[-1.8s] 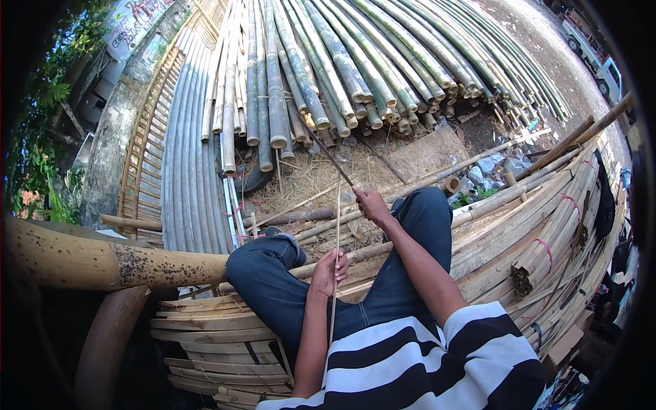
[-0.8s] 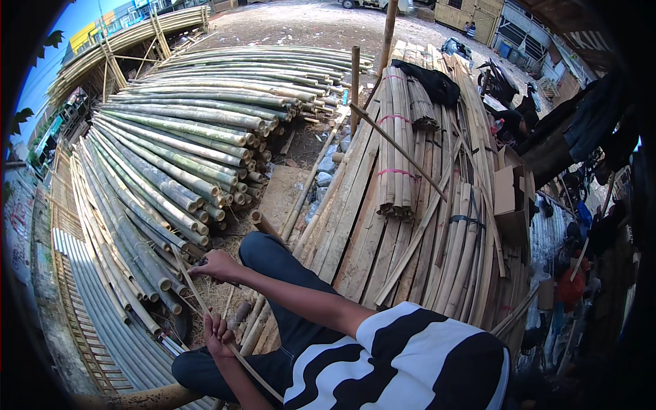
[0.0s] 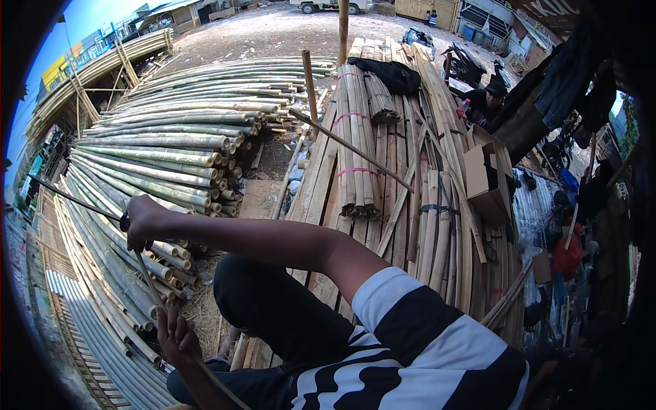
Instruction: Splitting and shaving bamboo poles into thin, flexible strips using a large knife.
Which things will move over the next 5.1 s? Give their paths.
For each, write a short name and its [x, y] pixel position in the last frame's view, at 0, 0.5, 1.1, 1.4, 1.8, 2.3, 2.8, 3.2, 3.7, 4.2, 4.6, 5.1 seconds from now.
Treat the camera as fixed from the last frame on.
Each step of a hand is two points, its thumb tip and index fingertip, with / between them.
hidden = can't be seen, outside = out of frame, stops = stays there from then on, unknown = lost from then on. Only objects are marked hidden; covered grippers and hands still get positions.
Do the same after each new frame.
large machete knife: [87, 205] [107, 240] [125, 228] [136, 187] [188, 184] [263, 227] [159, 239] [152, 265] [159, 269] [128, 163] [185, 135] [158, 253]
thin bamboo strip: [172, 326] [162, 321] [179, 301] [183, 306] [188, 311] [193, 332] [194, 320] [200, 331] [207, 336] [175, 284] [172, 217] [136, 282]
left hand: [153, 312]/[161, 298] [145, 311]/[156, 297] [163, 278]/[170, 275] [160, 268]/[168, 268] [161, 260]/[170, 264] [167, 292]/[170, 280] [178, 299]/[177, 293] [184, 304]/[181, 303] [198, 326]/[195, 322] [223, 369]/[229, 366] [152, 269]/[153, 269] [121, 292]/[122, 292]
right hand: [130, 250]/[136, 244] [139, 277]/[143, 267] [158, 261]/[163, 255] [165, 231]/[175, 227] [202, 225]/[217, 227] [271, 258]/[288, 263] [182, 274]/[192, 272] [177, 296]/[182, 288] [182, 297]/[187, 291] [145, 207]/[156, 198] [189, 160]/[205, 148] [197, 282]/[205, 270]

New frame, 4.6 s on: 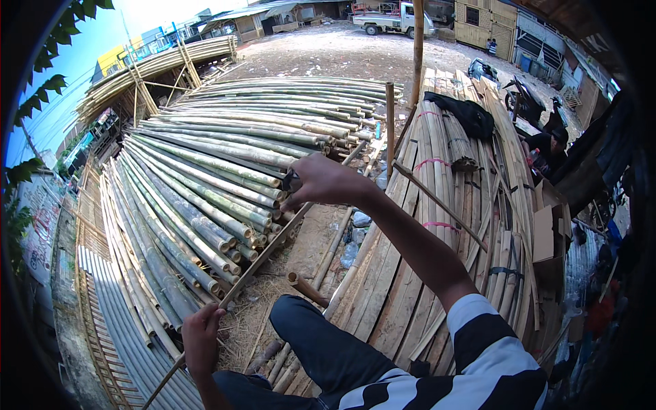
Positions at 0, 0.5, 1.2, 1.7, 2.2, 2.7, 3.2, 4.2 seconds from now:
large machete knife: [279, 176] [224, 290] [193, 265] [192, 245] [202, 269] [211, 291] [214, 291] [201, 291]
thin bamboo strip: [254, 266] [195, 317] [157, 291] [179, 280] [199, 283] [202, 302] [201, 282] [188, 284]
left hand: [220, 311]/[219, 310] [175, 323]/[174, 322] [248, 356]/[252, 350] [223, 333]/[229, 333] [223, 340]/[228, 340] [222, 336]/[227, 332] [232, 328]/[238, 327] [207, 323]/[212, 322]
right hand: [285, 210]/[302, 194] [267, 326]/[276, 314] [181, 312]/[187, 313] [185, 281]/[189, 284] [210, 294]/[213, 292] [213, 308]/[219, 308] [218, 308]/[222, 308] [205, 298]/[219, 304]

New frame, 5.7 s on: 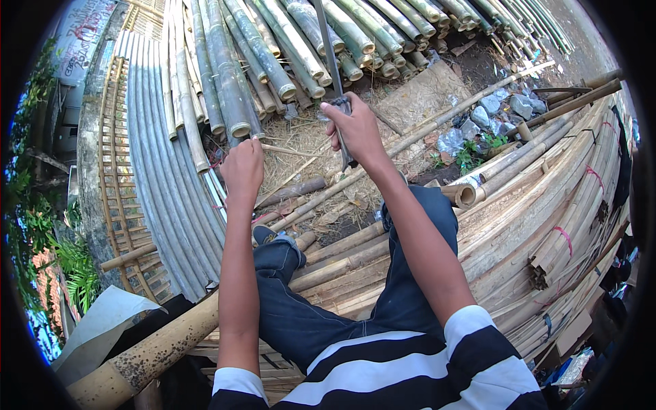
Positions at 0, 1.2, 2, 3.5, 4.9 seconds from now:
large machete knife: [334, 74] [273, 143] [283, 141] [284, 141] [308, 118]
thin bamboo strip: [282, 150] [292, 143] [289, 141] [268, 147] [264, 145]
left hand: [253, 134]/[248, 152] [255, 129]/[260, 152] [253, 127]/[256, 150] [242, 139]/[239, 156] [242, 136]/[240, 130]
right hand: [321, 110]/[330, 117] [284, 185]/[296, 184] [293, 180]/[304, 177] [290, 181]/[301, 180] [321, 161]/[329, 160]

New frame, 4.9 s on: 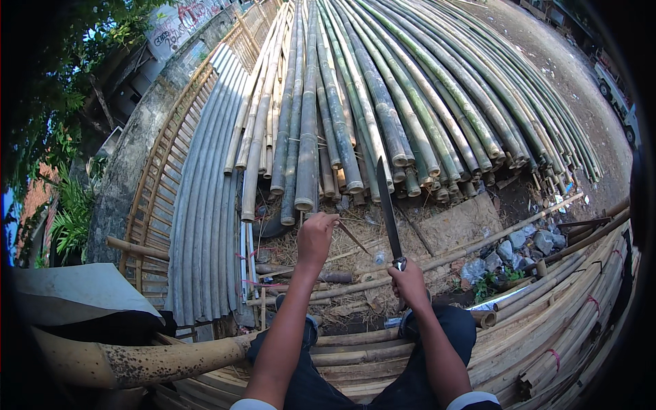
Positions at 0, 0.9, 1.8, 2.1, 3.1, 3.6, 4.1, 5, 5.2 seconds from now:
large machete knife: [392, 228] [358, 234] [368, 235] [366, 226] [488, 210] [359, 239] [356, 239] [387, 212] [391, 211]
thin bamboo strip: [353, 237] [359, 237] [374, 250] [373, 244] [351, 234] [366, 244] [361, 244] [359, 233] [366, 235]
left hand: [337, 221]/[337, 215] [345, 226]/[344, 224] [361, 236]/[360, 235] [359, 234]/[355, 235] [315, 220]/[318, 218] [340, 237]/[346, 232] [342, 241]/[348, 236] [342, 227]/[344, 221] [346, 227]/[348, 221]
right hand: [390, 266]/[395, 268] [362, 273]/[368, 277] [369, 270]/[373, 273] [368, 268]/[371, 275] [471, 228]/[472, 237] [366, 272]/[372, 276] [357, 276]/[364, 278] [373, 251]/[381, 258] [380, 249]/[389, 255]

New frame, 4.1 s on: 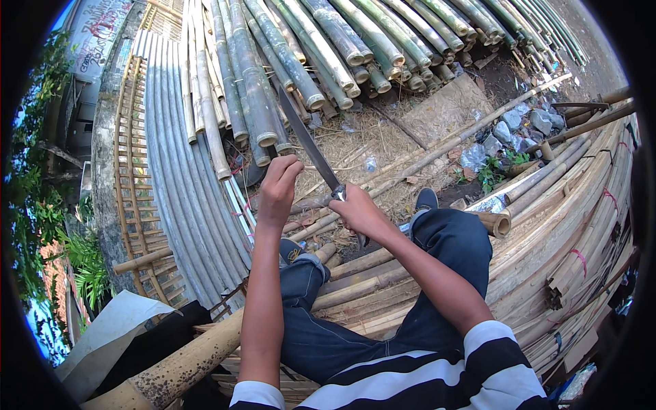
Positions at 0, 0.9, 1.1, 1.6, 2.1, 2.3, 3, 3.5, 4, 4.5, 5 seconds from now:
large machete knife: [319, 161] [339, 120] [344, 117] [340, 131] [320, 153] [326, 157] [337, 167] [335, 158] [332, 155] [339, 160] [359, 188]
thin bamboo strip: [322, 167] [315, 155] [324, 154] [317, 150] [318, 156] [313, 155] [316, 158] [322, 157] [334, 155] [335, 154] [331, 159]
left hand: [299, 172]/[302, 164] [293, 155]/[292, 148] [298, 154]/[297, 146] [289, 151]/[289, 143] [289, 151]/[286, 147] [297, 148]/[295, 143] [299, 147]/[296, 143] [303, 149]/[301, 151] stops
right hand: [334, 203]/[344, 203] [335, 172]/[351, 177] [344, 167]/[359, 170] [350, 176]/[360, 172] [331, 198]/[338, 198] [334, 199]/[342, 199] [342, 198]/[348, 200] [339, 194]/[345, 198] [335, 191]/[342, 194] [337, 195]/[343, 200] [353, 211]/[359, 219]

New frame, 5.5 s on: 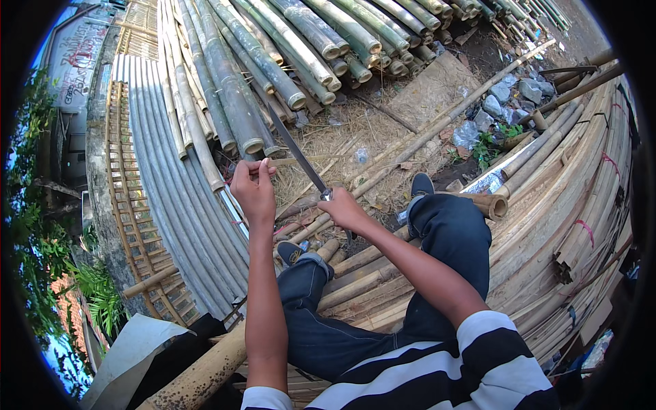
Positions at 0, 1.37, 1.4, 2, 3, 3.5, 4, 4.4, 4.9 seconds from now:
large machete knife: [305, 165] [290, 171] [289, 171] [302, 159] [296, 171] [301, 172] [345, 179] [310, 149] [296, 164]
thin bamboo strip: [303, 159] [302, 166] [301, 167] [299, 156] [301, 156] [302, 156] [306, 160] [293, 178] [291, 170]
right hand: [317, 207]/[326, 210] [312, 212]/[322, 219] [312, 211]/[321, 218] [317, 197]/[324, 196] [311, 205]/[321, 212] [312, 203]/[322, 210] [345, 204]/[349, 207] [331, 186]/[338, 186] [319, 200]/[327, 200]

